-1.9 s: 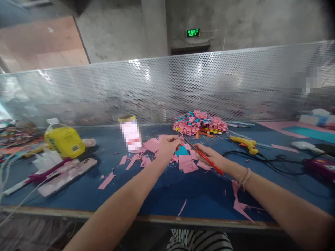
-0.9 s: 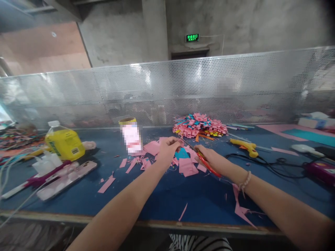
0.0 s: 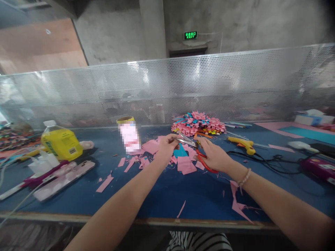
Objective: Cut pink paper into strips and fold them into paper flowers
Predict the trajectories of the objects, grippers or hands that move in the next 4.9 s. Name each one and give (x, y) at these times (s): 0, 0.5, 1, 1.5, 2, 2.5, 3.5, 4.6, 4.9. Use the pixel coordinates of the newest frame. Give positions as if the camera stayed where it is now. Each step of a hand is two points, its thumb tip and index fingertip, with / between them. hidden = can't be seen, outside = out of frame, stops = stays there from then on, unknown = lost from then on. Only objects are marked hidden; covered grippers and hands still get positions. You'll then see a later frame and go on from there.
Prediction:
red-handled scissors: (198, 151) (201, 150) (202, 161) stops
small pink paper strip: (177, 139) (177, 139) (188, 145) (191, 148) (191, 148) (192, 149) (190, 147) stops
left hand: (181, 139)/(180, 139) (179, 139)/(178, 142) (189, 147)/(188, 148) (192, 148)/(191, 147) (192, 150)/(191, 150) (193, 150)/(191, 150) (190, 147)/(188, 147) stops
right hand: (196, 155)/(194, 141) (201, 151)/(201, 141) (194, 149)/(192, 147) (191, 152)/(194, 151) (192, 150)/(194, 149) (194, 149)/(192, 149) (195, 150)/(190, 149) stops

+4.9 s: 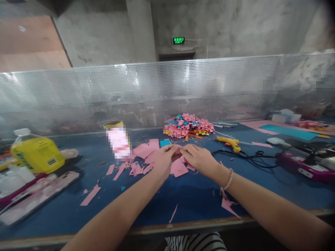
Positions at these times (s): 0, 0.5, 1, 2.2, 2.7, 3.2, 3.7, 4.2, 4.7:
small pink paper strip: (178, 149) (181, 148) (181, 149) (184, 151) (185, 152) (184, 152) (184, 151) (185, 153) (181, 152)
left hand: (180, 147)/(179, 148) (179, 146)/(179, 149) (181, 147)/(181, 150) (189, 152)/(186, 154) (188, 152)/(185, 153) (188, 152)/(185, 152) (187, 153)/(183, 152) (186, 155)/(184, 154) (187, 157)/(184, 154)
right hand: (185, 155)/(180, 152) (183, 147)/(183, 151) (182, 149)/(183, 154) (186, 149)/(185, 150) stops

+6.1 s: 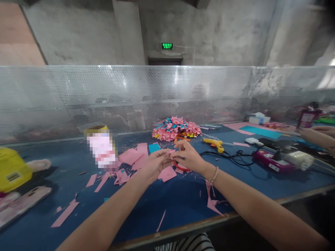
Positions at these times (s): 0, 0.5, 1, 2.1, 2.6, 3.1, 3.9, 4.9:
right hand: (174, 157)/(171, 157) (174, 156)/(170, 156) (172, 154)/(171, 155) (172, 155)/(172, 157) (172, 155)/(170, 157) (172, 152)/(171, 154) (170, 152)/(171, 149) (172, 151)/(173, 155)

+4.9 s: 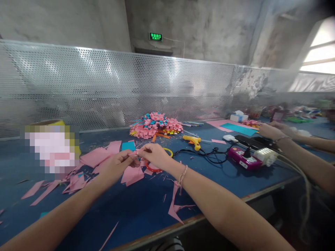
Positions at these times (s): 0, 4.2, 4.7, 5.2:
right hand: (138, 153)/(140, 157) (142, 152)/(141, 156) (143, 151)/(140, 149) (141, 155)/(142, 155)

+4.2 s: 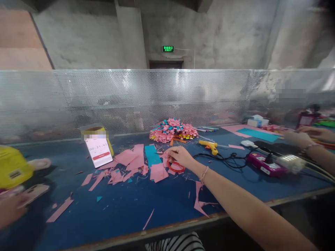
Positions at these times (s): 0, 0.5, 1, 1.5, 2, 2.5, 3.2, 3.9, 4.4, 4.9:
small pink paper strip: (166, 153) (167, 150) (165, 154) (166, 153) (165, 154) (166, 153) (166, 153) (166, 153) (165, 157) (167, 161)
right hand: (167, 152)/(166, 156) (168, 152)/(165, 150) (166, 155)/(166, 155) (167, 155)/(166, 154) (168, 155)/(167, 155) (167, 155)/(165, 152) (168, 154)/(167, 154) (169, 154)/(168, 151) (168, 157)/(168, 156) (172, 162)/(169, 163)

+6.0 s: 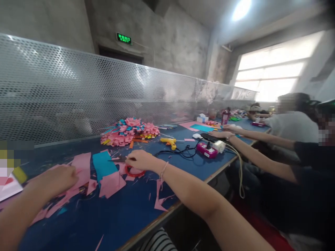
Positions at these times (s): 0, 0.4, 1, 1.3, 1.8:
right hand: (127, 162)/(129, 165) (129, 165)/(128, 167) (129, 167)/(127, 169) (130, 168)/(127, 171) (132, 173)/(129, 171)

